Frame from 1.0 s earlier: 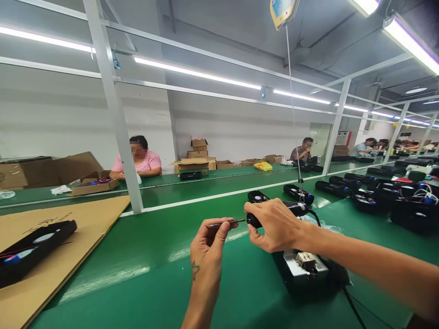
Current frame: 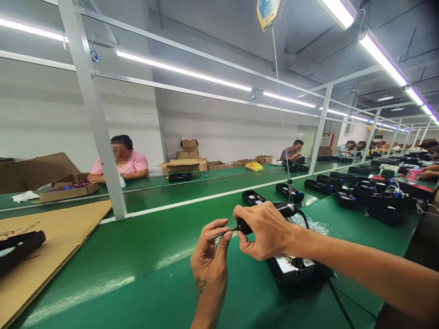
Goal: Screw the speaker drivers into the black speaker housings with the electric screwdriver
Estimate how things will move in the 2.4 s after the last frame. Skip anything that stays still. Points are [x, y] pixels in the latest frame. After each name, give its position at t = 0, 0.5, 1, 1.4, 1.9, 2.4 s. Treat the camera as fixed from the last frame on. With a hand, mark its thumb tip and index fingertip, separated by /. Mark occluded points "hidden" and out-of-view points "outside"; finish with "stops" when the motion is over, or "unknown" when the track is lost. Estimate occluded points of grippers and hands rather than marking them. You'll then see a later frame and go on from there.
black electric screwdriver: [269, 217] [272, 216] [300, 230] [311, 230] [311, 222] [302, 226]
thin metal screwdriver bit: [225, 233] [233, 238] [273, 268] [287, 289] [270, 252] [267, 261]
small silver bit sleeve: hidden hidden outside outside [262, 259] [266, 261]
left hand: [232, 231]/[229, 232] [234, 238]/[239, 238] [240, 294]/[250, 265] outside [265, 262]/[263, 265] [271, 264]/[268, 262]
right hand: [243, 236]/[240, 227] [244, 238]/[243, 229] [275, 272]/[277, 260] [292, 275]/[291, 269] [278, 245]/[281, 239] [271, 257]/[273, 249]

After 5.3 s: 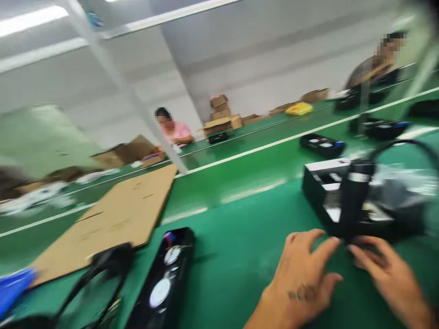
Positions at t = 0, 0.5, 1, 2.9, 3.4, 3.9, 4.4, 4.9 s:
black speaker housing with drivers: [163, 281] [163, 281] [257, 281] [292, 280] [277, 265] [276, 268] stops

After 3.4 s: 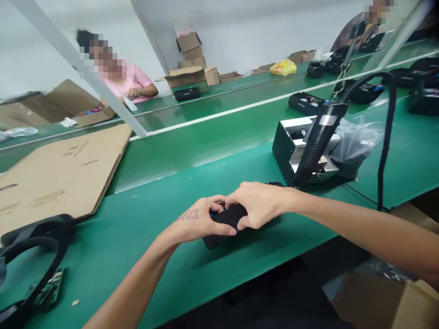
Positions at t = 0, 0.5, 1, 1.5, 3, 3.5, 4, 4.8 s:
black electric screwdriver: [318, 143] [318, 143] [318, 143] [318, 143] [383, 103] outside [427, 164] [397, 203]
black speaker housing with drivers: [240, 215] [239, 217] [238, 218] [238, 217] hidden [260, 219] [261, 216] [258, 216]
left hand: [237, 233]/[223, 230] [238, 236]/[225, 234] [239, 235]/[229, 233] [240, 233]/[234, 232] unknown
right hand: [240, 229]/[233, 217] [240, 233]/[234, 219] [239, 237]/[236, 221] [239, 232]/[236, 223] [336, 117]/[340, 115] [392, 148]/[393, 129] [309, 199]/[320, 174] [290, 214]/[294, 203]

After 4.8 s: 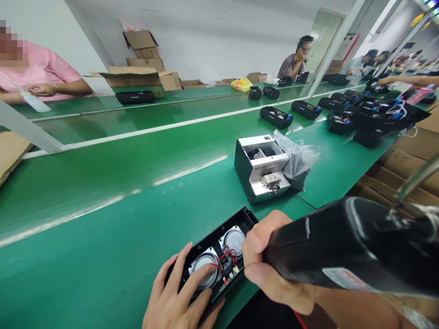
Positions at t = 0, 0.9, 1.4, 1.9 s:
black electric screwdriver: [340, 247] [285, 149] [342, 139] [289, 164]
right hand: [246, 276]/[252, 251] [265, 169]/[271, 160] [307, 141]/[316, 149] [268, 175]/[274, 172]

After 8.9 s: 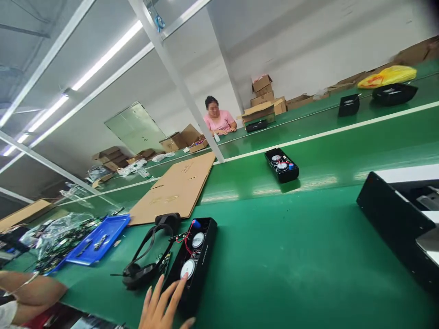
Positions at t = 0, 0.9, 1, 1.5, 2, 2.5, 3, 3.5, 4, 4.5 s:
black speaker housing with drivers: hidden [329, 296] [332, 302] [334, 309] [329, 303] [333, 312] [336, 309] [340, 312] [333, 281] [321, 282]

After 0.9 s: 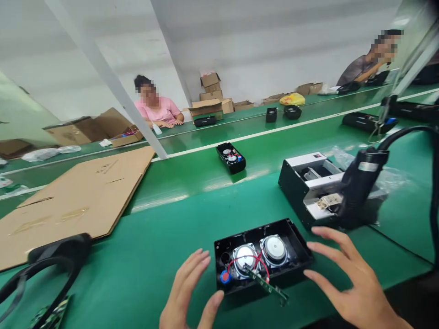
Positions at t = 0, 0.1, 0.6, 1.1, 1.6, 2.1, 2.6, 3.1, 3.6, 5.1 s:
black electric screwdriver: [359, 186] [359, 186] [359, 186] [359, 186] [359, 186] [359, 186] [359, 186] [359, 186] [359, 186] [386, 151]
black speaker housing with drivers: [261, 260] [262, 264] [263, 268] [261, 265] [263, 271] [265, 267] [268, 268] [263, 247] [256, 251] hidden
right hand: [308, 267]/[302, 247] [295, 289]/[292, 275] [262, 264]/[253, 255] [264, 292]/[254, 280] [258, 267]/[246, 254] [273, 293]/[271, 296] [284, 311]/[268, 306] [265, 278]/[258, 271] [257, 270]/[245, 261] [345, 165]/[357, 163]

